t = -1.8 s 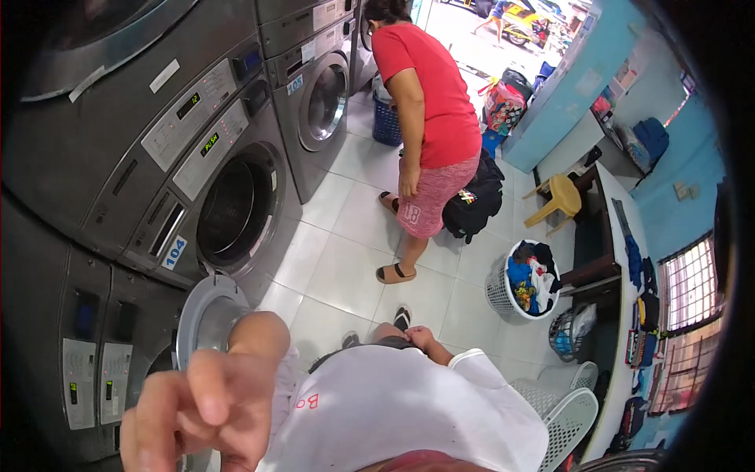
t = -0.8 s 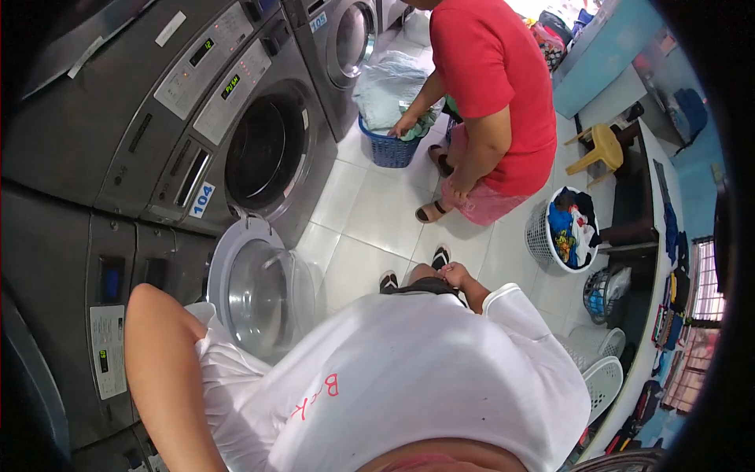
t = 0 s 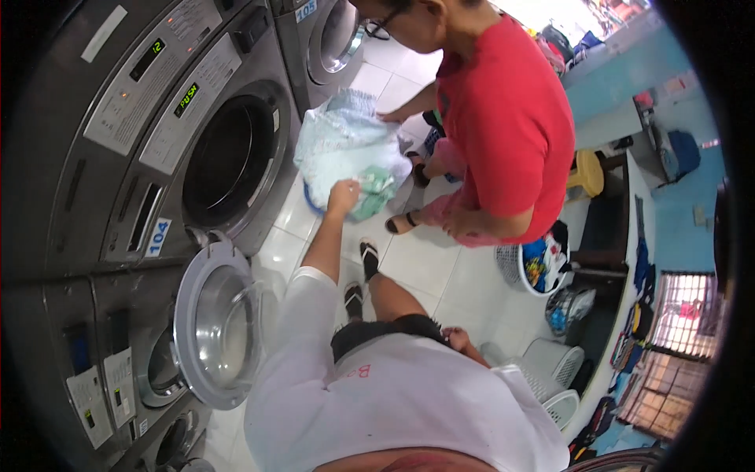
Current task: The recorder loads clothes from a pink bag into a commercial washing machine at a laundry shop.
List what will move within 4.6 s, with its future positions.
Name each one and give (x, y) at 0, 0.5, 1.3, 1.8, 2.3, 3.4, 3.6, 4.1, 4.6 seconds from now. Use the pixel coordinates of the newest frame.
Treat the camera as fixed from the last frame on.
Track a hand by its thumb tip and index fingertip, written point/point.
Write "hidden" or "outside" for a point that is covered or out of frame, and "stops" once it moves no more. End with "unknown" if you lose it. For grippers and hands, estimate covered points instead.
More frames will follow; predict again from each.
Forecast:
small white paper label: (367, 181) (338, 204) (300, 237) (193, 213) (152, 228) (163, 303) (177, 321) (99, 270) (66, 237)
left hand: (353, 186)/(351, 184) (326, 222)/(325, 217) (308, 254)/(309, 251) (218, 229)/(213, 227) (163, 237)/(158, 236) (168, 295)/(167, 292) (172, 307)/(173, 302) (106, 281)/(106, 267) (72, 241)/(71, 229)
right hand: (444, 327)/(440, 331) (415, 269)/(416, 265) (340, 243)/(336, 236) (348, 225)/(352, 226) (369, 240)/(364, 236) (332, 172)/(324, 147) (307, 37)/outside unknown

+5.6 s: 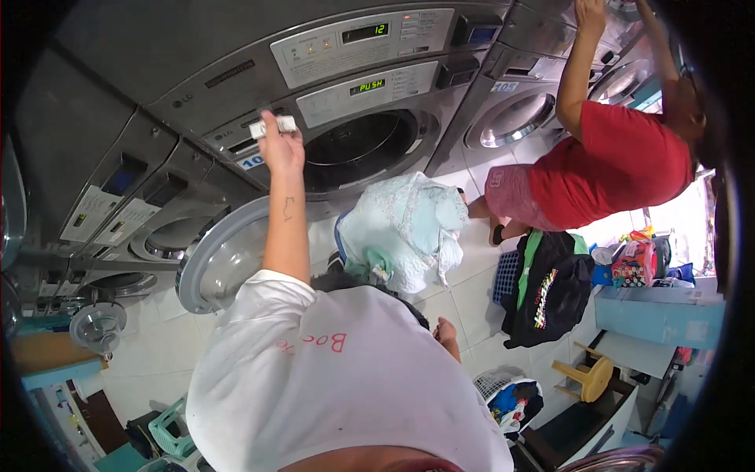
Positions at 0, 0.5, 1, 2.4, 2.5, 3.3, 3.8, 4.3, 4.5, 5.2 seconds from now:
small white paper label: (272, 126) (360, 181) (402, 186) hidden hidden hidden hidden hidden hidden hidden
left hand: (263, 117)/(269, 118) (363, 169)/(360, 172) (410, 179)/(407, 183) (413, 267)/(408, 265) (413, 272)/(407, 269) (423, 272)/(419, 268) (416, 287)/(409, 279) (448, 324)/(441, 318) (477, 331)/(473, 320) (497, 331)/(487, 322)
right hand: (439, 317)/(438, 317) (430, 322)/(429, 323) (393, 351)/(393, 352) (396, 407)/(391, 406) (418, 408)/(415, 406) (461, 392)/(457, 391) (474, 403)/(472, 394) (460, 405)/(459, 401) (454, 419)/(454, 416) (545, 374)/(542, 375)

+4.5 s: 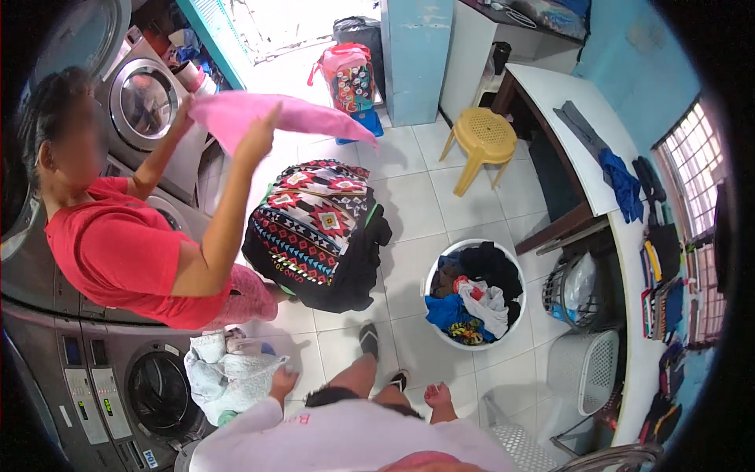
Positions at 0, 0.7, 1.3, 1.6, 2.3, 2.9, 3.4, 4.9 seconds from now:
small white paper label: hidden hidden (402, 409) (371, 415) (368, 414) (365, 406) (365, 403) (320, 397)
left hand: (297, 372)/(289, 370) (296, 357)/(289, 361) (409, 405)/(404, 407) (368, 407)/(370, 408) (367, 404)/(371, 406) (366, 400)/(369, 403) (367, 395)/(369, 397) (322, 397)/(321, 402)
right hand: (443, 381)/(438, 383) (414, 260)/(415, 264) (329, 273)/(325, 270) (338, 335)/(329, 343) (451, 265)/(454, 244) (419, 292)/(416, 290) (357, 411)/(361, 419) (369, 292)/(373, 294)

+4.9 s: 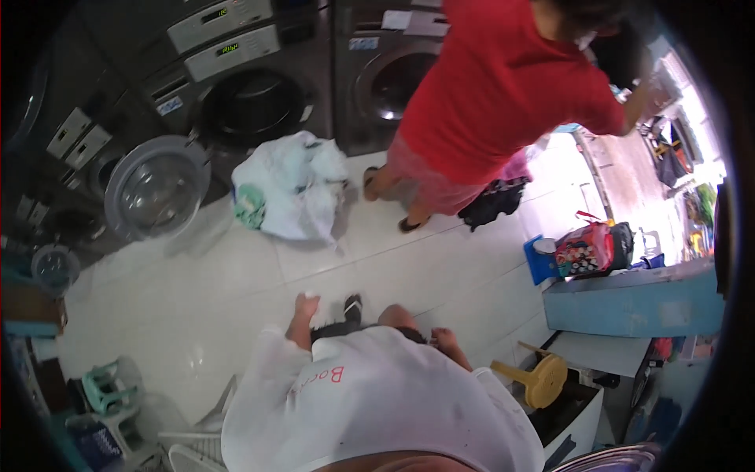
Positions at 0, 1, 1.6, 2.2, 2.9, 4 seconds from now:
small white paper label: (309, 296) hidden hidden (265, 171) (256, 137) (213, 139)
left hand: (311, 298)/(303, 297) (289, 184)/(284, 189) (270, 192)/(266, 192) (275, 168)/(271, 167) (263, 139)/(257, 130) (220, 140)/(216, 134)
right hand: (432, 330)/(429, 333) (386, 407)/(385, 409) (354, 390)/(355, 393) (348, 368)/(349, 372) (268, 139)/(271, 132) (228, 135)/(228, 128)

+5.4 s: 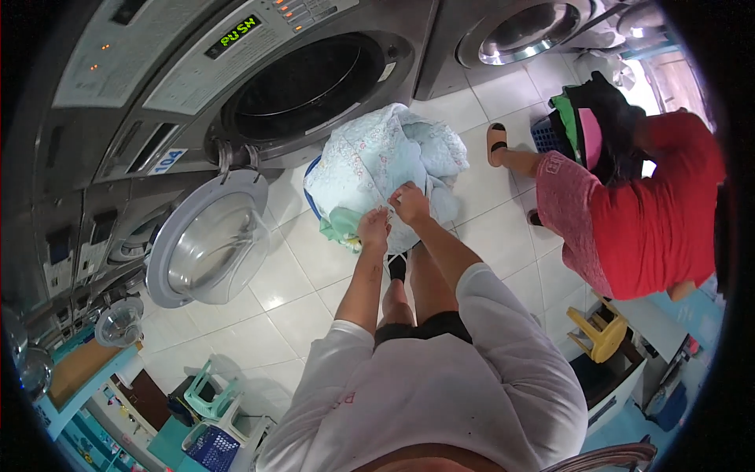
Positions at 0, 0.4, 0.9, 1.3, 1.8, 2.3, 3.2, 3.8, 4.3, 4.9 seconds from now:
pink patterned bag with red handles: (659, 218) (659, 218) (659, 218) (659, 218) (659, 218) (659, 218) (659, 218) (659, 218) (661, 220) (662, 232)
pink towel: hidden hidden hidden hidden (675, 223) (675, 223) (675, 223) (675, 223) (676, 221) (677, 238)
left hand: (382, 208)/(385, 214) (384, 207)/(384, 210) (384, 247)/(382, 242) outside outside unknown
right hand: (391, 202)/(396, 198) (396, 189)/(397, 182) (467, 232)/(474, 229) (471, 336)/(474, 335) (526, 363)/(524, 362) (538, 369)/(535, 368) (590, 346)/(586, 347) (674, 254)/(677, 254) (676, 244)/(672, 248) (686, 264)/(684, 268)

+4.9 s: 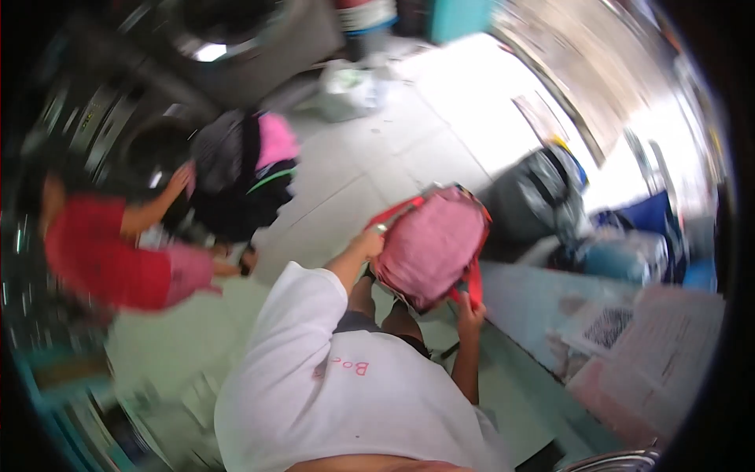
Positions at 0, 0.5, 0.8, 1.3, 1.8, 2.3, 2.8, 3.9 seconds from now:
pink patterned bag with red handles: (429, 248) (317, 303) (266, 344) (226, 385) (167, 395) (132, 381) (114, 333) (156, 252)
pink towel: (431, 245) (300, 318) (246, 359) (203, 395) (142, 399) (112, 380) (98, 329) (145, 250)
left hand: (383, 240)/(374, 249) (303, 344)/(305, 347) (291, 393)/(284, 385) (242, 406)/(253, 405) (176, 426)/(179, 422) (133, 407)/(136, 405) (107, 347)/(111, 350) (143, 258)/(143, 254)
right hand: (463, 293)/(461, 303) (333, 337)/(346, 337) (240, 373)/(253, 368) (174, 393)/(178, 385) (122, 404)/(121, 391) (99, 380)/(101, 370) (88, 328)/(92, 325) (144, 242)/(147, 244)

